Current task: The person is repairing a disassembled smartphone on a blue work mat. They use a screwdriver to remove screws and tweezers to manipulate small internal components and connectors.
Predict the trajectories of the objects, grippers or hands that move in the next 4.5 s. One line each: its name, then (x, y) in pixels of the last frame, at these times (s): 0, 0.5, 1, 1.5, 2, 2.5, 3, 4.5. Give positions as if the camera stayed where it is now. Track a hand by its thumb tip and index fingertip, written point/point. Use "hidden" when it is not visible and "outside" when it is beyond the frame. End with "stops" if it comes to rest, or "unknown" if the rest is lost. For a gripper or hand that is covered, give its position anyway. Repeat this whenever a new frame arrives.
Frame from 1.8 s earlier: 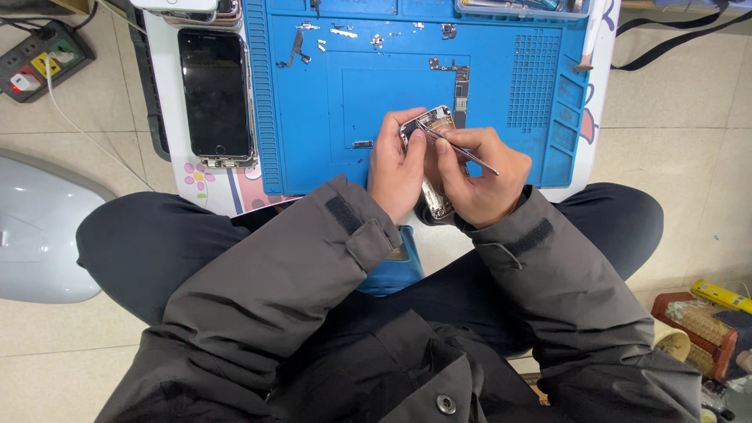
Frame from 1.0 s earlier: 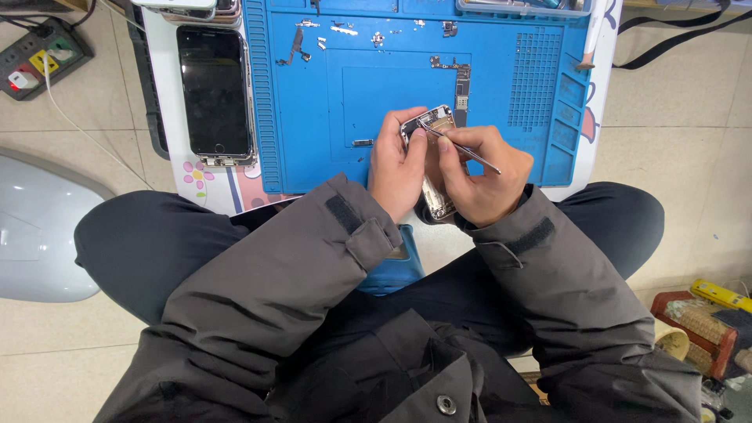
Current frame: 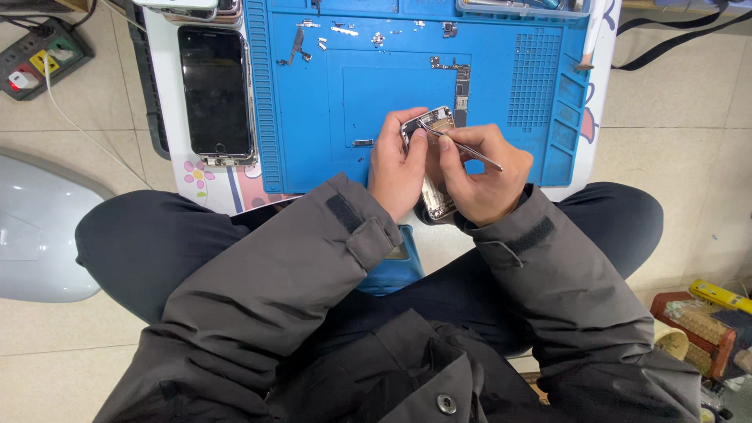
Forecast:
curved metal tweezers: (463, 147) (506, 135) (482, 138) (474, 141) (469, 143) (463, 143) stops
right hand: (444, 135)/(448, 135) (486, 118)/(489, 118) (465, 125)/(469, 125) (454, 129)/(460, 126) (450, 130)/(455, 128) (445, 132)/(450, 130) stops

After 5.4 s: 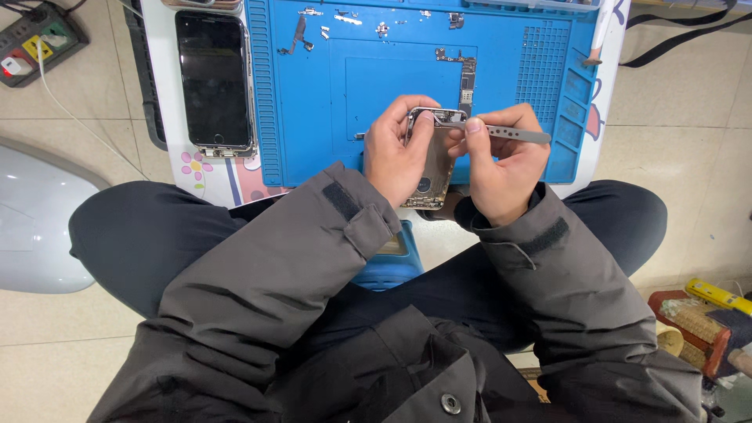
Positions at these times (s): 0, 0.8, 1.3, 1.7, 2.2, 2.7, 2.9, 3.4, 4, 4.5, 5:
opened smartphone rear housing: (432, 160) (436, 158) (395, 116) (374, 96) (371, 91) (373, 96) stops
curved metal tweezers: (493, 130) (530, 113) (548, 99) (532, 109) stops
blue precision screwdriver: hidden hidden outside outside outside outside outside outside outside (484, 82) (477, 76)
left hand: (424, 114)/(437, 108) (422, 120)/(430, 96) (415, 77)/(418, 53) (412, 75)/(423, 54) (418, 75)/(422, 52) (419, 84)/(421, 65) (414, 88)/(421, 59) (412, 116)/(418, 82) (412, 117)/(414, 89) stops
right hand: (472, 118)/(475, 120) (521, 101)/(512, 99) (528, 100)/(527, 80) (526, 118)/(515, 107) (558, 76)/(567, 69) (597, 21)/(614, 26) (600, 22)/(612, 30) outside outside (471, 80)/(476, 81) (458, 82)/(464, 72)

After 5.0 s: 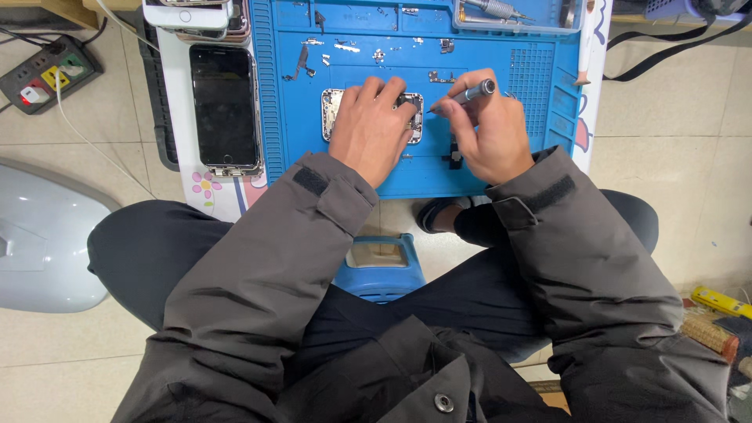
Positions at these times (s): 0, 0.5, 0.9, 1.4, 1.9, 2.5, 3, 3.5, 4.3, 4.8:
blue precision screwdriver: (464, 96) (449, 102) (448, 102) (448, 102) (469, 90) (477, 88) (479, 88) (479, 89) (464, 93) (449, 99)
left hand: (411, 130)/(410, 110) (410, 128)/(406, 113) (409, 127)/(404, 116) (409, 128)/(405, 115) (420, 116)/(419, 104) (429, 117)/(425, 112) (430, 116)/(423, 113) (430, 116)/(424, 113) (416, 133)/(411, 111) (416, 133)/(405, 121)
right hand: (448, 102)/(454, 93) (435, 107)/(442, 100) (434, 107)/(441, 100) (433, 108)/(441, 101) (461, 89)/(464, 86) (469, 84)/(471, 86) (470, 88)/(473, 85) (470, 88)/(474, 85) (448, 96)/(450, 88) (435, 104)/(441, 98)

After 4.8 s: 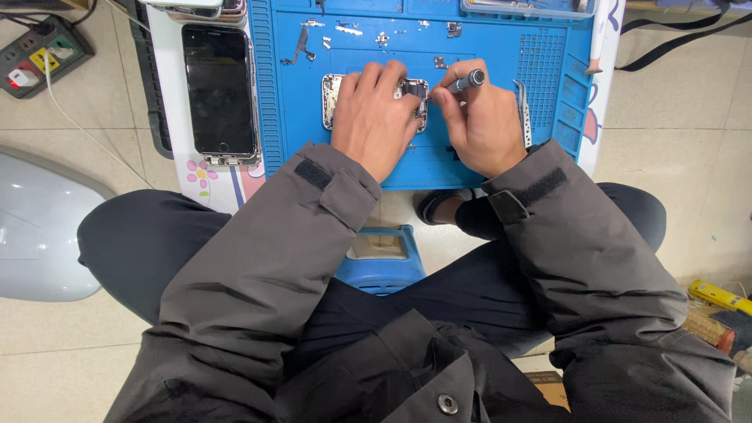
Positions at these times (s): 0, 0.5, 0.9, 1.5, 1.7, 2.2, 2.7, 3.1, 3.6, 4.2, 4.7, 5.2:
blue precision screwdriver: (457, 86) (451, 89) (449, 89) (450, 84) (448, 82) (441, 93) (436, 97) (435, 99) (433, 97) (442, 94) (434, 95) (435, 94)
right hand: (441, 91)/(447, 84) (437, 94)/(444, 88) (435, 95)/(440, 89) (425, 86)/(442, 59) (447, 70)/(444, 71) (446, 71)/(434, 66) (433, 72)/(428, 75) (438, 77)/(435, 85) (430, 80)/(434, 82) (451, 77)/(442, 73) (444, 75)/(431, 79) (436, 79)/(436, 72)

